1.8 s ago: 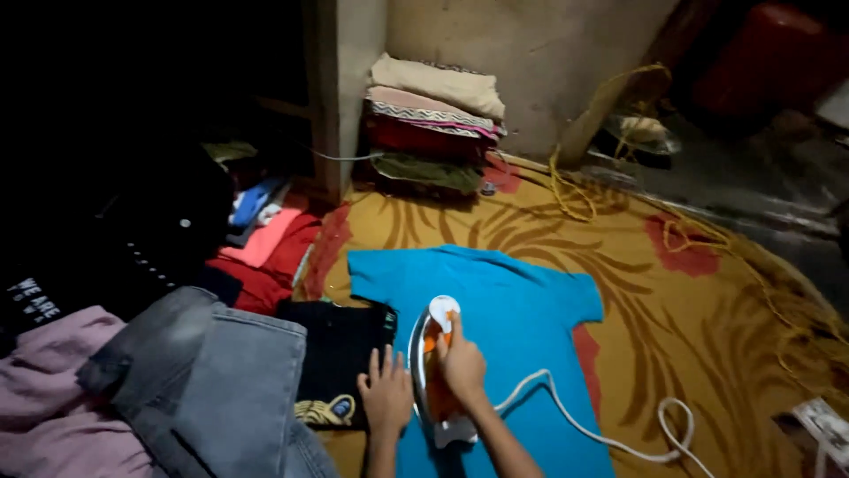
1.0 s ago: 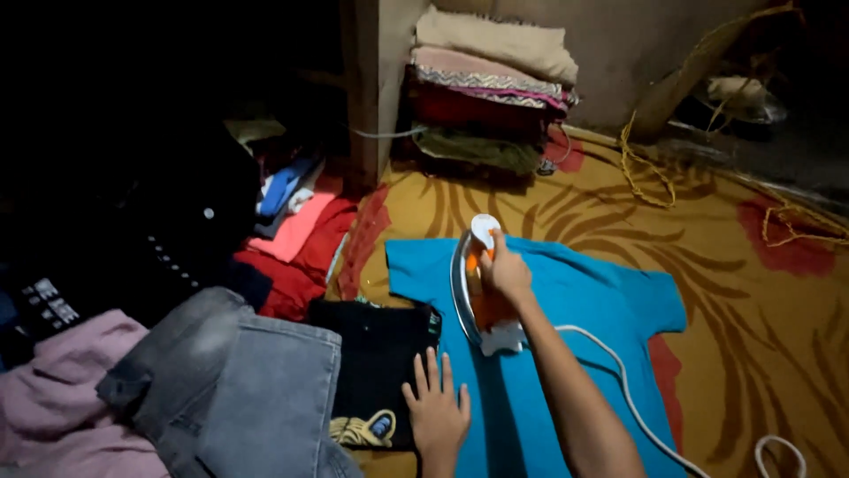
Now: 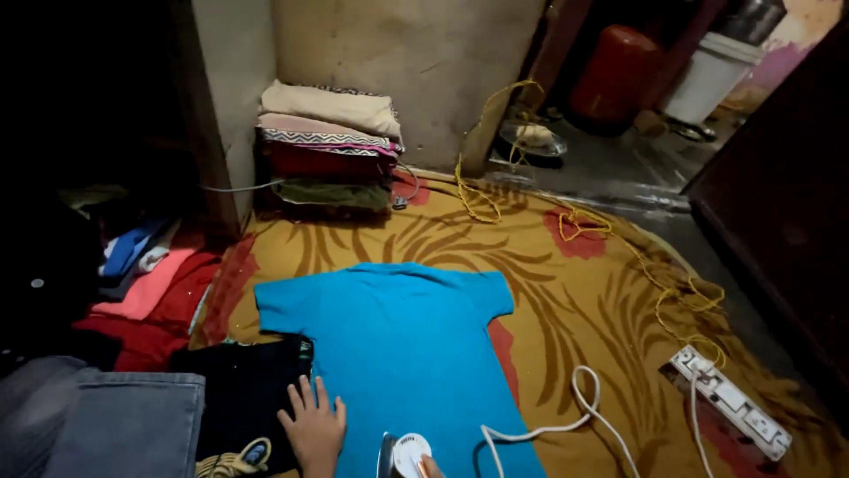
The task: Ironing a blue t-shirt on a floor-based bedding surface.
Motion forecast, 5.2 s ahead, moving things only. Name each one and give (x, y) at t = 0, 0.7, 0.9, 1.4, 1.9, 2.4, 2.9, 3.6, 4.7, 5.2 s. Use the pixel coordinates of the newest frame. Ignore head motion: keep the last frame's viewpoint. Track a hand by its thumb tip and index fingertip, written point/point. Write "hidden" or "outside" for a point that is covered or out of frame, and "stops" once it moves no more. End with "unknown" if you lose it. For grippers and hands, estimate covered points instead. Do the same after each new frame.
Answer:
orange and white clothes iron: (406, 461) (373, 370) (376, 341) (373, 312) (383, 371) (407, 456) (407, 474) (388, 351) (390, 302) (398, 316)
right hand: (398, 475)/(409, 438) (371, 333)/(383, 311) (371, 308)/(383, 287) (369, 279)/(382, 258) (381, 339)/(392, 311) (412, 438)/(424, 396) (410, 450)/(422, 412) (386, 317)/(398, 293) (387, 270)/(398, 249) (391, 283)/(400, 257)

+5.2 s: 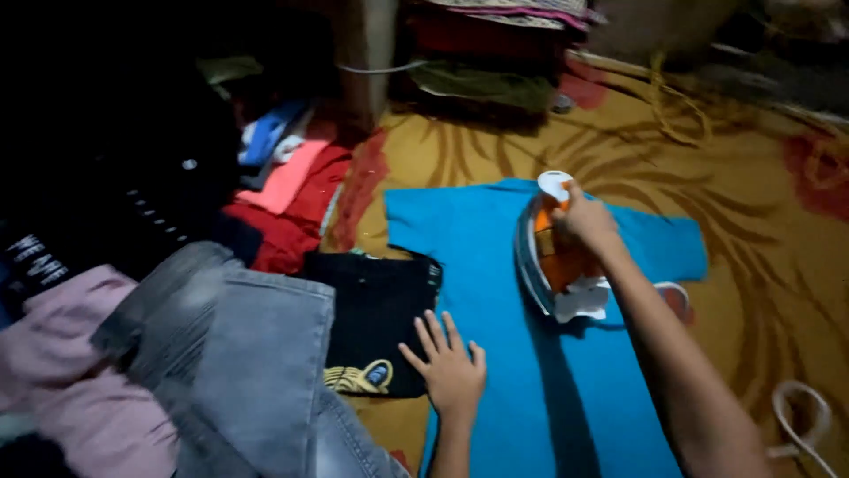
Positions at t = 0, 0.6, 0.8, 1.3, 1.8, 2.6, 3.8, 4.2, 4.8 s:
orange and white clothes iron: (554, 252) (580, 450) (593, 473) (611, 398) (611, 274) (612, 241) (633, 469) (644, 371) (609, 233)
right hand: (555, 210)/(572, 178) (589, 430)/(614, 386) (604, 459)/(633, 421) (623, 362)/(645, 334) (622, 239)/(639, 213) (622, 205)/(643, 181) (656, 474)/(687, 436) (658, 338)/(679, 307) (617, 201)/(636, 176)

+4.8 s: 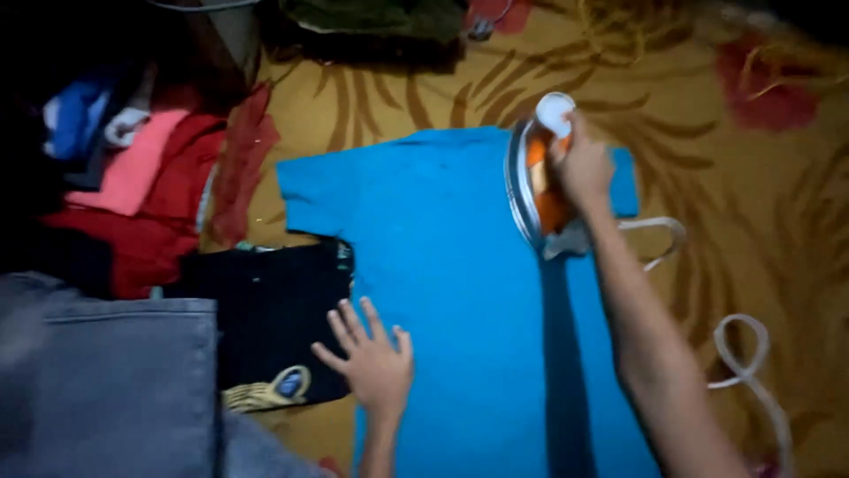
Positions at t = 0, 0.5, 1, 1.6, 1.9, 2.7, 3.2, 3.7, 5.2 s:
orange and white clothes iron: (545, 182) (568, 221) (614, 399) (626, 394) (614, 319) (612, 343) (630, 423) (619, 410) (566, 198)
left hand: (390, 329)/(359, 301) (392, 332)/(362, 304) (395, 326)/(365, 299) (393, 327)/(365, 301) (395, 330)/(366, 303) (397, 327)/(368, 301) (395, 323)/(367, 301) (520, 394)/(503, 345) (572, 472)/(565, 405)
right hand: (552, 145)/(572, 113) (575, 182)/(594, 144) (634, 377)/(658, 337) (641, 361)/(671, 328) (629, 286)/(654, 254) (627, 318)/(655, 278) (651, 416)/(682, 375) (634, 375)/(660, 340) (577, 165)/(596, 132)

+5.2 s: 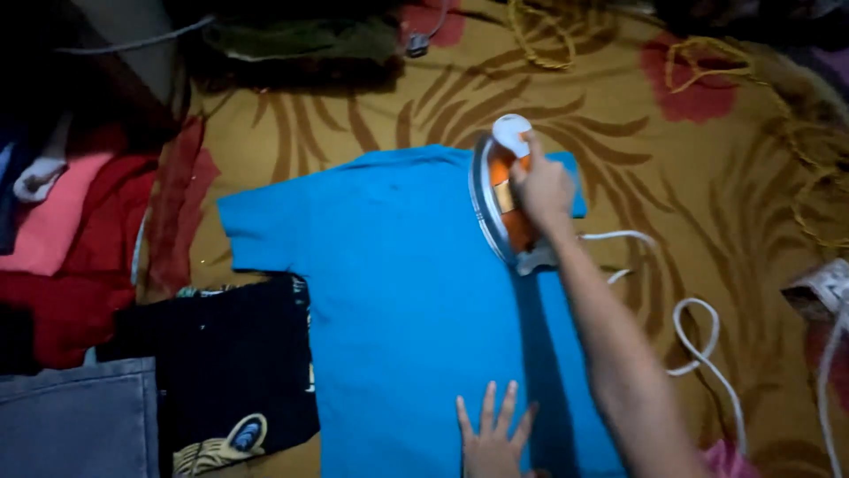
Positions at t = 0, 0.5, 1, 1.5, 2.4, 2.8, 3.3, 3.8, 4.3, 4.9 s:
orange and white clothes iron: (508, 199) (557, 175) (574, 173) (579, 168) (551, 283) (544, 214) (562, 172) (567, 168) (566, 184) (619, 247)
left hand: (546, 471)/(532, 405) (541, 437)/(539, 413) (544, 445)/(539, 418) (556, 462)/(541, 410) outside/(527, 426) (530, 469)/(533, 431) (538, 457)/(539, 437) (507, 409)/(477, 366) (449, 355)/(419, 321) (434, 347)/(415, 315)
right hand: (515, 166)/(528, 133) (566, 155)/(579, 111) (589, 148)/(603, 106) (591, 146)/(600, 110) (567, 264)/(581, 221) (557, 187)/(574, 149) (577, 148)/(592, 114) (577, 147)/(590, 114) (582, 166)/(594, 136) (639, 223)/(661, 183)

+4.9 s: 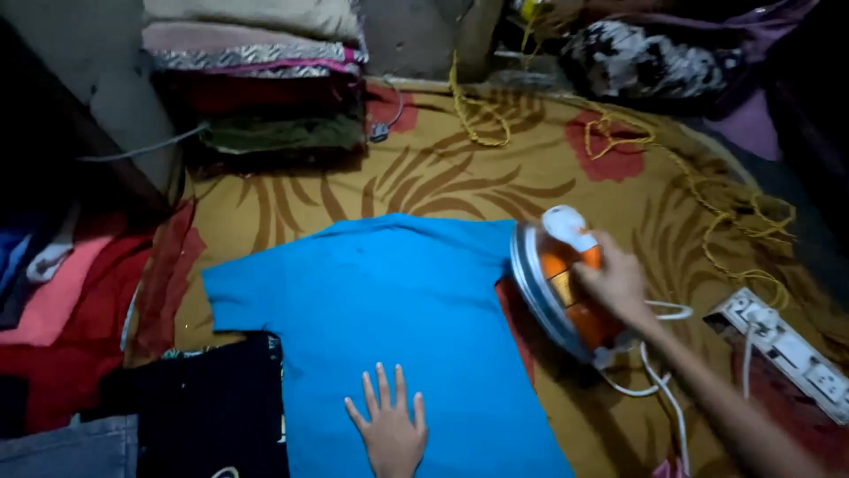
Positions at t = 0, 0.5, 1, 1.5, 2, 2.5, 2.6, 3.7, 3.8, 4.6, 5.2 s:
orange and white clothes iron: (565, 288) (490, 300) (490, 273) (479, 238) (507, 229) (561, 275) (568, 293) (494, 280) (490, 271) (486, 233) (507, 227)
left hand: (415, 395)/(395, 366) (408, 373)/(379, 361) (431, 319)/(414, 282) (429, 315)/(412, 278) (429, 313)/(411, 277) (432, 310)/(415, 274) (427, 304)/(411, 270) (416, 299)/(387, 270) (416, 298)/(387, 270) (416, 300)/(388, 273) (417, 298)/(389, 267)
right hand: (577, 267)/(590, 233) (497, 281)/(509, 260) (493, 257)/(502, 243) (489, 219)/(502, 202) (512, 210)/(527, 195) (575, 251)/(586, 238) (575, 274)/(584, 257) (504, 259)/(518, 246) (500, 249)/(514, 238) (495, 214)/(508, 199) (514, 214)/(519, 194)

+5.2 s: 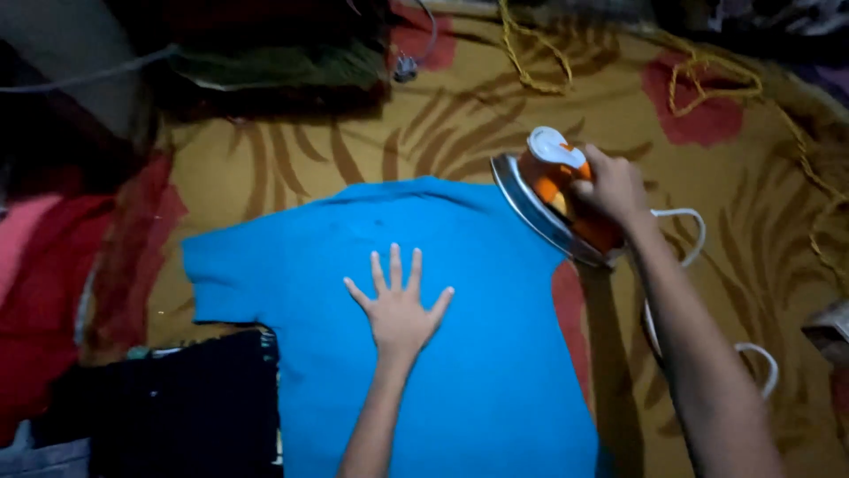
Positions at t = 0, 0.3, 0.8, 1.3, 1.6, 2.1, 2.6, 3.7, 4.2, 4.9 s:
orange and white clothes iron: (561, 202) (570, 208) (572, 215) (565, 229) (559, 232) (550, 228) (547, 223) (530, 235) (523, 229) (488, 231)
left hand: (448, 289)/(415, 248) (446, 290)/(412, 250) (446, 289)/(412, 252) (444, 289)/(412, 252) (444, 292)/(412, 253) (444, 291)/(410, 253) (441, 291)/(409, 253) (442, 291)/(409, 254) (427, 283)/(398, 251) (423, 280)/(397, 249)
right hand: (572, 185)/(580, 160) (583, 182)/(600, 162) (583, 198)/(600, 178) (576, 205)/(599, 191) (582, 203)/(599, 192) (575, 198)/(591, 187) (569, 198)/(583, 183) (548, 217)/(569, 201) (546, 202)/(563, 180) (502, 215)/(515, 197)

